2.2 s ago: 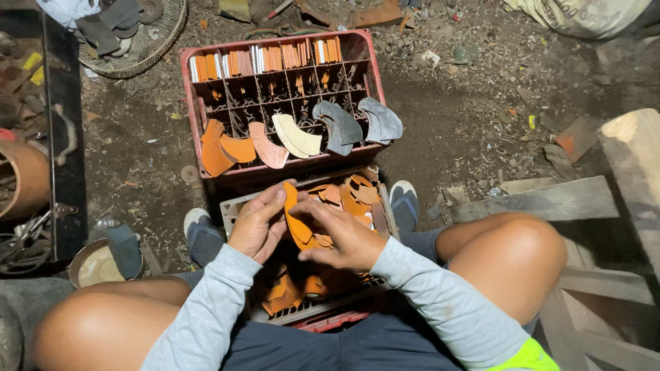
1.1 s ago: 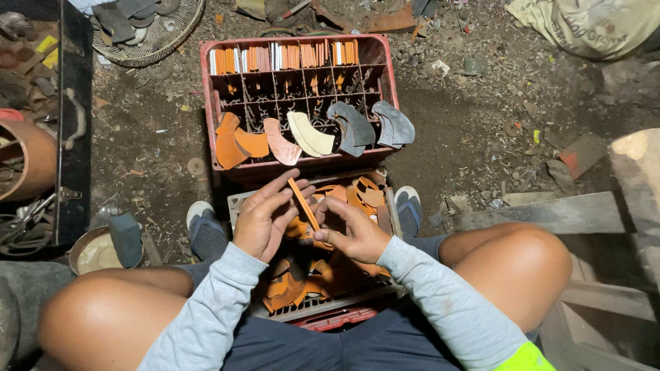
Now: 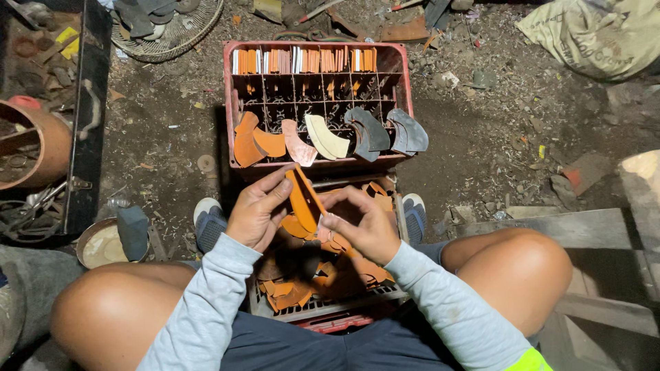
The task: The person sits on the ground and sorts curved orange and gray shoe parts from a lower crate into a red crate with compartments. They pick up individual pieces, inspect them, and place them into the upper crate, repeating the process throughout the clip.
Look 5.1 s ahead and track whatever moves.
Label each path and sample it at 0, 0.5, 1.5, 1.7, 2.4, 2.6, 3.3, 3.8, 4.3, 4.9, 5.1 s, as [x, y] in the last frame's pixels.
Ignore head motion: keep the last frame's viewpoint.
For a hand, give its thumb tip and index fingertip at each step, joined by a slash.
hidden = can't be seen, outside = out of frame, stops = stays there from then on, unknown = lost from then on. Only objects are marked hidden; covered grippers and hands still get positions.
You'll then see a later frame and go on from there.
pair of curved orange pieces: [304, 199] [311, 196] [305, 200] [307, 202] [307, 204] [310, 205] [310, 201] [298, 194] [285, 194] [331, 200] [402, 130]
stack of curved gray pieces: [408, 131] [408, 131] [408, 131] [408, 131] [408, 131] [408, 131] [403, 120] [358, 106] [288, 115] [301, 126] [301, 126]
left hand: [287, 181]/[299, 166] [281, 179]/[297, 167] [288, 183]/[293, 170] [293, 185]/[297, 172] [297, 187]/[301, 173] [300, 188]/[305, 174] [298, 184]/[303, 170] [285, 179]/[290, 165] [275, 176]/[279, 161] [312, 193]/[317, 176] [307, 191]/[312, 186]
right hand: [323, 220]/[328, 209] [344, 198]/[336, 190] [312, 225]/[314, 201] [315, 226]/[316, 201] [314, 229]/[319, 206] [315, 230]/[319, 207] [400, 134]/[418, 114] [358, 123]/[373, 102] [290, 122]/[310, 104] [341, 227]/[344, 203] [400, 155]/[409, 133]

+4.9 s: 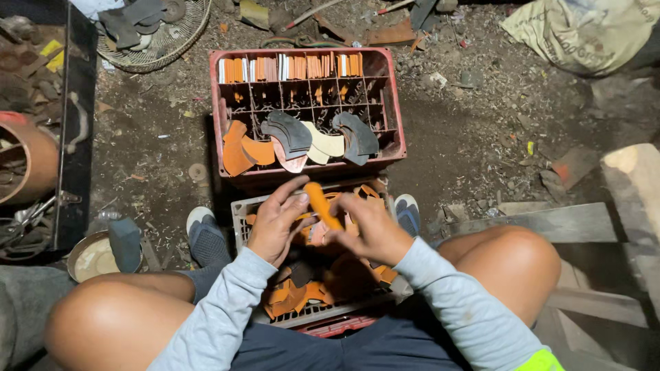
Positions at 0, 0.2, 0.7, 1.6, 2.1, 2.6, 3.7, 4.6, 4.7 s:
pair of curved orange pieces: [322, 206] [388, 134] stops
left hand: [303, 200]/[308, 182] [297, 198]/[303, 193] [280, 243]/[273, 236] [300, 267]/[289, 257] [289, 233]/[285, 236] [328, 308]/[336, 287] [316, 284]/[309, 270] [302, 244]/[308, 224] [299, 240]/[309, 225]
right hand: [333, 233]/[335, 208] [389, 158]/[397, 136] [380, 155]/[389, 132] [366, 226]/[372, 209] [359, 232]/[363, 219] [334, 240]/[331, 214] [352, 281]/[353, 280] [353, 230]/[356, 224] [347, 231]/[350, 222]

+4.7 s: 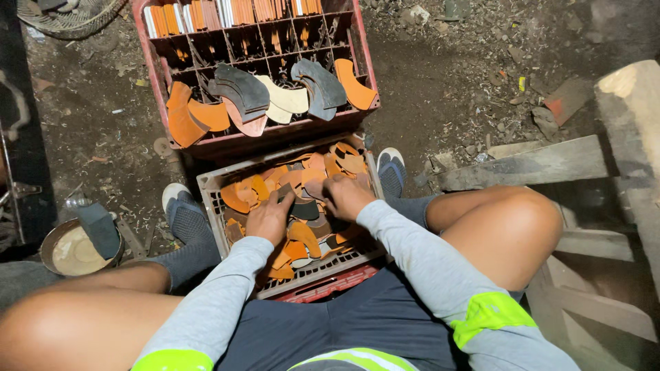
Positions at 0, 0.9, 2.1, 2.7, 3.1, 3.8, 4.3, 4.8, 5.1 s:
curved orange piece: hidden [318, 169] [322, 77] [284, 176] hidden hidden hidden hidden hidden
curved dark brown piece: hidden hidden [297, 208] [285, 195] [275, 192] [305, 146] [321, 84] [321, 94] [321, 94]
left hand: [278, 214]/[287, 197] [299, 206]/[297, 194] [293, 219]/[288, 206] [270, 177]/[279, 166] [266, 174]/[266, 170] [259, 169]/[264, 167] [275, 191]/[275, 187] [318, 212]/[329, 190] [285, 196]/[290, 179]
right hand: [326, 200]/[330, 190] [327, 164]/[331, 164] [321, 88]/[336, 79] [275, 183]/[272, 203] [273, 206]/[285, 165] [301, 169]/[315, 127] [318, 106]/[327, 76] [378, 104]/[385, 97] [358, 207]/[357, 195]

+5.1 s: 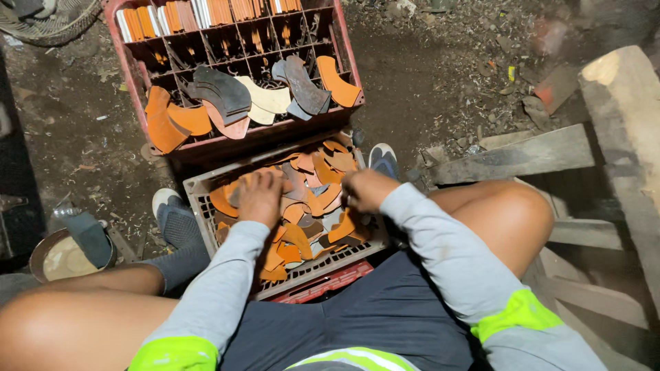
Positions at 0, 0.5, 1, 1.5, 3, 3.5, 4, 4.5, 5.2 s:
curved orange piece: hidden hidden [301, 202] [294, 195] [290, 197] [377, 127] [373, 134] [362, 135] [301, 191]
curved orange piece: hidden hidden [287, 189] [279, 207] [279, 199] hidden hidden hidden hidden
left hand: [275, 194]/[279, 177] [309, 207]/[315, 192] [283, 179]/[288, 174] [263, 187]/[269, 182] [262, 178]/[270, 176] [309, 209]/[307, 199] [361, 214]/[355, 210] [283, 201]/[284, 188] [275, 196]/[277, 187]
right hand: [348, 202]/[347, 190] [343, 213]/[338, 209] [302, 202]/[308, 196] [301, 190]/[303, 188] [294, 191]/[297, 185] [384, 123]/[392, 125] [381, 126]/[388, 128] [372, 133]/[380, 133] [315, 191]/[316, 183]

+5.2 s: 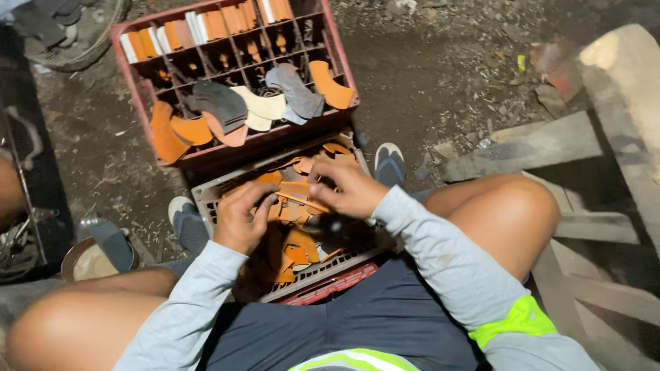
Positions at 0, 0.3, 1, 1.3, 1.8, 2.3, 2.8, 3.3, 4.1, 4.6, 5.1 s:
curved orange piece: [300, 192] [266, 219] [270, 206] [264, 207] [269, 200] [268, 190] [271, 194] [279, 180] [358, 70] [329, 79] [334, 83]
curved orange piece: [297, 201] [263, 222] [268, 207] [261, 209] [266, 201] [266, 191] [269, 195] hidden hidden hidden hidden
left hand: [274, 197]/[275, 188] [253, 196]/[257, 192] [259, 181]/[269, 175] [246, 177]/[252, 171] [249, 177]/[256, 163] [245, 176]/[259, 159] [257, 178]/[265, 159] [233, 169]/[251, 161] [268, 189]/[276, 183] [273, 195]/[277, 188] [291, 193]/[290, 186]
right hand: [313, 191]/[315, 183] [275, 244]/[272, 220] [272, 227]/[272, 197] [274, 235]/[264, 200] [278, 228]/[271, 198] [281, 215]/[277, 196] [278, 223]/[276, 197] [298, 195]/[283, 171] [358, 99]/[367, 72] [339, 102]/[340, 83] [363, 113]/[368, 108]

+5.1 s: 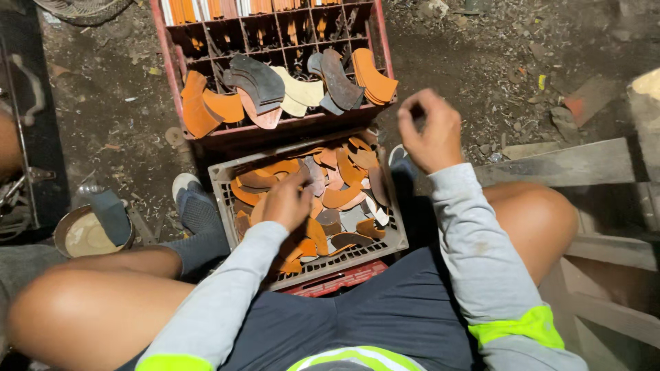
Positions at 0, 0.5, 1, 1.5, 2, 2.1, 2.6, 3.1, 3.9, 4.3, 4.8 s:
curved orange piece: hidden hidden hidden [337, 164] [426, 126] [420, 133] [406, 152] [400, 153] [344, 170] [410, 121] [394, 129]
left hand: [310, 185]/[309, 178] [321, 196]/[327, 185] [291, 213]/[289, 202] [318, 174]/[317, 156] [331, 195]/[328, 186] [334, 196]/[327, 186] [338, 218]/[339, 201] [335, 168]/[350, 152] [338, 209]/[335, 193] [335, 157]/[334, 155] [318, 184]/[315, 181]
right hand: [401, 114]/[406, 109] [391, 153]/[397, 140] [344, 203]/[339, 194] [351, 171]/[346, 158] [435, 126]/[439, 137] [431, 131]/[434, 140] [414, 151]/[416, 154] [409, 153]/[413, 156] [335, 186]/[345, 176] [418, 138]/[421, 132] [399, 137]/[406, 129]

